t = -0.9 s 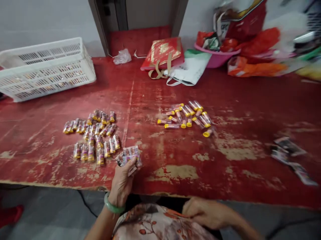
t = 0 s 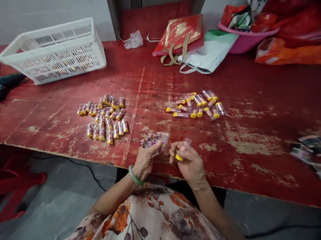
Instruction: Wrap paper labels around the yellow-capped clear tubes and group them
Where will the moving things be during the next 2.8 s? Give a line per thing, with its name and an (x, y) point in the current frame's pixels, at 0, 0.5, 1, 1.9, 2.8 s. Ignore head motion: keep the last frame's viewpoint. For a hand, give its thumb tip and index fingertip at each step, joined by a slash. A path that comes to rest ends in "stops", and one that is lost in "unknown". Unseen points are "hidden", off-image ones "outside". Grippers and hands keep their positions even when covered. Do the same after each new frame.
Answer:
stack of printed labels: (154, 141) (145, 144) (145, 148) (147, 145) (161, 150)
yellow-capped clear tube: (183, 151) (171, 161) (166, 161) (185, 159) (173, 180)
left hand: (162, 142)/(160, 141) (153, 142)/(151, 142) (154, 144)/(152, 145) (159, 144)/(156, 143) (175, 150)/(173, 152)
right hand: (179, 153)/(182, 153) (166, 159)/(166, 153) (166, 162)/(167, 156) (184, 160)/(185, 151) (175, 184)/(176, 180)

